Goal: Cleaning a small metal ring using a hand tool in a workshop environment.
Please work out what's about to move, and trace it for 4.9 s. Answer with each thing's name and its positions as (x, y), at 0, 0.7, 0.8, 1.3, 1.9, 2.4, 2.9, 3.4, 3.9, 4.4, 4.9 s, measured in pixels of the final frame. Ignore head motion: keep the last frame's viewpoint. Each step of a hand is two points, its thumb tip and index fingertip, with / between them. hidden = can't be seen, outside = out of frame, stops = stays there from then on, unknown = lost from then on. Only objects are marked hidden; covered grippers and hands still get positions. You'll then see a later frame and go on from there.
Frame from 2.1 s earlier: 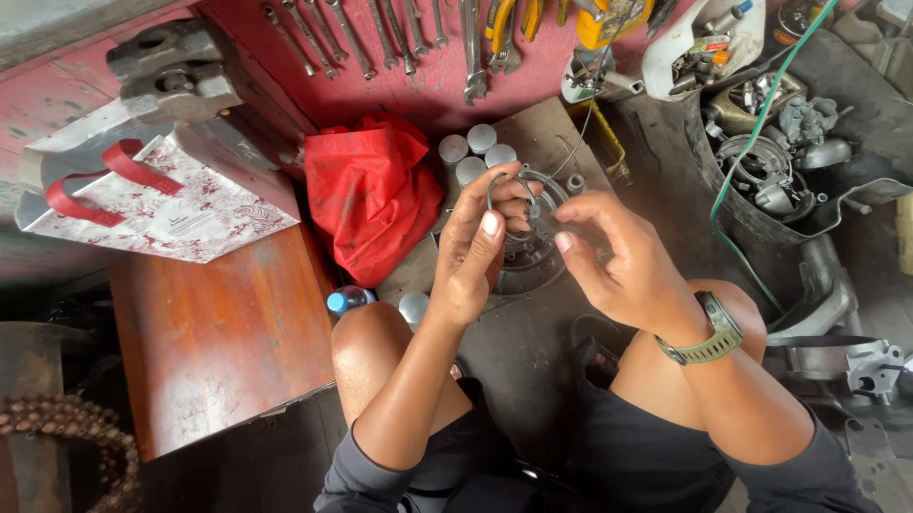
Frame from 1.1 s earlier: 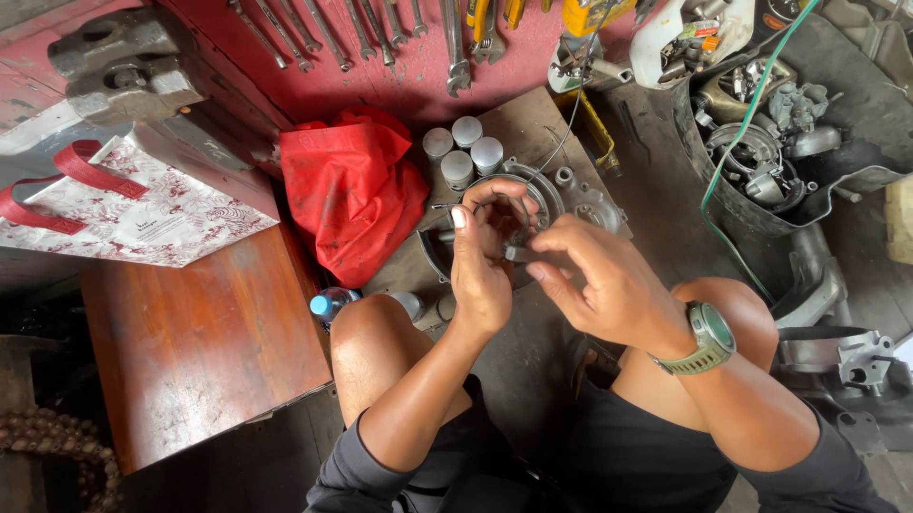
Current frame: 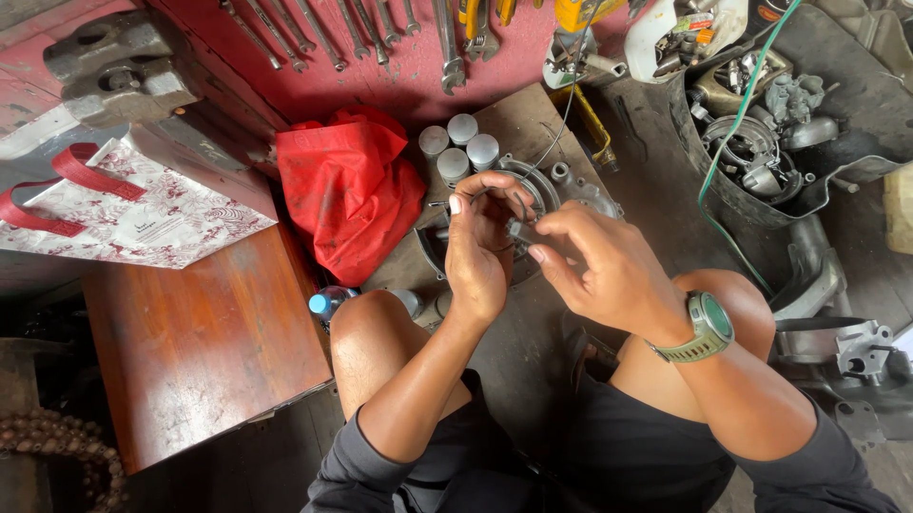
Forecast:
right hand: (540, 245)/(534, 232) (537, 251)/(530, 240) (532, 257)/(528, 245) (535, 251)/(535, 238) (529, 261)/(529, 247) (542, 247)/(536, 237) (532, 257)/(529, 247) (543, 242)/(542, 229) (533, 256)/(532, 245) (535, 253)/(531, 242) (539, 243)/(537, 230)

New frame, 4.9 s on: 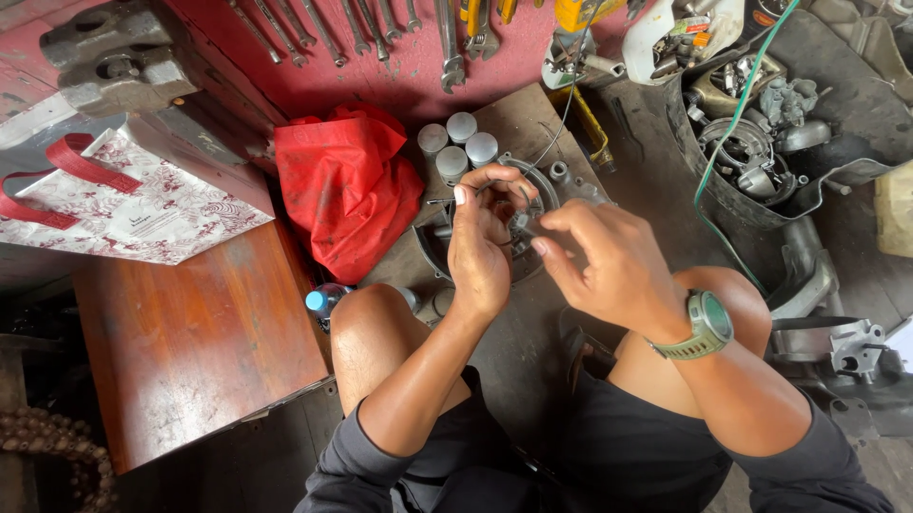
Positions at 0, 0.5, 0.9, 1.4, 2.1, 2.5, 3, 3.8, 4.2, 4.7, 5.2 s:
left hand: (459, 190)/(514, 172) (457, 194)/(513, 173) (460, 196)/(515, 173) (462, 196)/(515, 174) (461, 195)/(515, 175) (464, 194)/(525, 180) (467, 192)/(526, 183) (472, 186)/(535, 188) (475, 184)/(538, 186) stops
right hand: (540, 238)/(539, 225) (531, 253)/(532, 242) (533, 256)/(533, 244) (542, 245)/(540, 235) (539, 250)/(539, 242) (544, 242)/(547, 232) (545, 244)/(544, 236) (549, 240)/(546, 232) (556, 235)/(555, 222) (550, 244)/(547, 234) (555, 239)/(549, 231)

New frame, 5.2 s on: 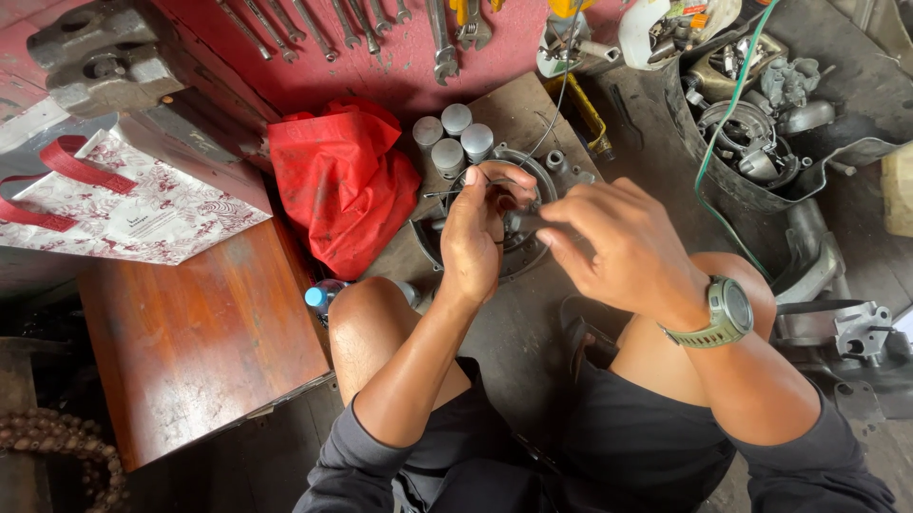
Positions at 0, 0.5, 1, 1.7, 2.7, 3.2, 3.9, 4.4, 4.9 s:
small grey sharpening stone: (525, 222) (534, 214) (526, 226) (526, 225) (538, 208) (535, 221) (534, 209) (526, 220) (533, 216)
left hand: (469, 173)/(531, 181) (474, 172)/(537, 179) (473, 171)/(535, 179) (477, 169)/(537, 180) (484, 170)/(541, 188) (469, 165)/(525, 168) (464, 164)/(519, 158) (465, 168)/(519, 158) (468, 170)/(517, 147)

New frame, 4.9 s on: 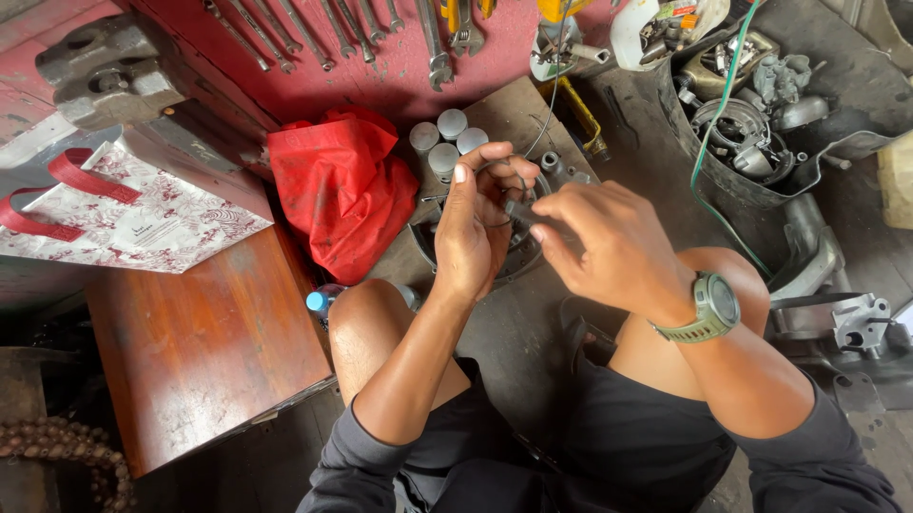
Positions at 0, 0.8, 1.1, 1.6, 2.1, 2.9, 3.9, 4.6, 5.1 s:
thin metal piston ring: (496, 194) (502, 194) (505, 189) (504, 186) (506, 185) (509, 182) (509, 178) (510, 173) (510, 169)
small grey sharpening stone: (522, 215) (534, 198) (543, 194) (531, 208) (532, 208) (546, 192) stops
left hand: (459, 172)/(506, 149) (470, 178)/(508, 145) (472, 179)/(503, 140) (480, 184)/(501, 140) (486, 184)/(505, 145) (499, 192)/(506, 153) (497, 189)/(501, 136) (504, 187)/(500, 133) (511, 187)/(498, 129)
right hand: (536, 227)/(534, 214) (551, 216)/(546, 200) (552, 211)/(550, 194) (547, 222)/(542, 205) (548, 221)/(541, 206) (553, 210)/(557, 192) (557, 219)/(557, 197) (566, 205)/(561, 187) (564, 214)/(554, 194)

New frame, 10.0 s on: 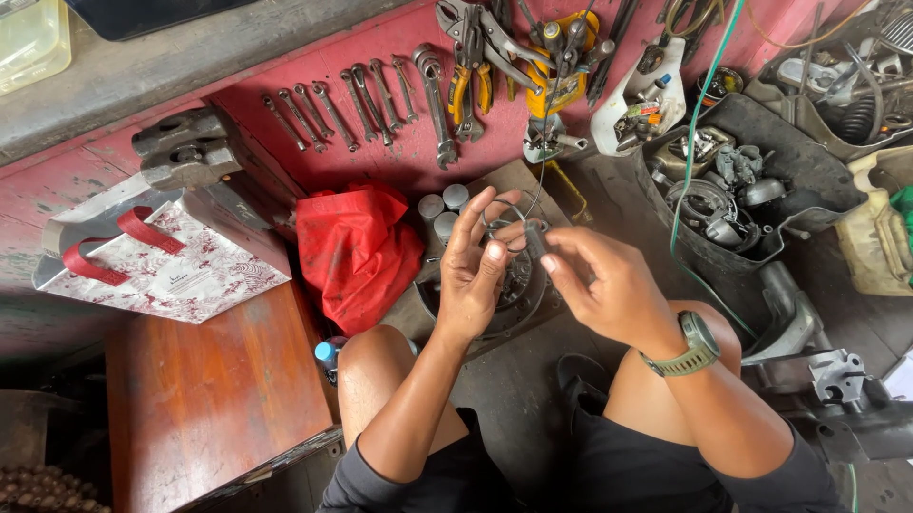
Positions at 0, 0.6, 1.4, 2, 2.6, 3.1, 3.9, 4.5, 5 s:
left hand: (498, 242)/(487, 190) (494, 242)/(489, 196) (491, 241)/(491, 196) (491, 241)/(493, 208) (490, 238)/(498, 206) (496, 242)/(497, 198) (495, 242)/(498, 208) (497, 242)/(499, 209) (497, 243)/(489, 196)

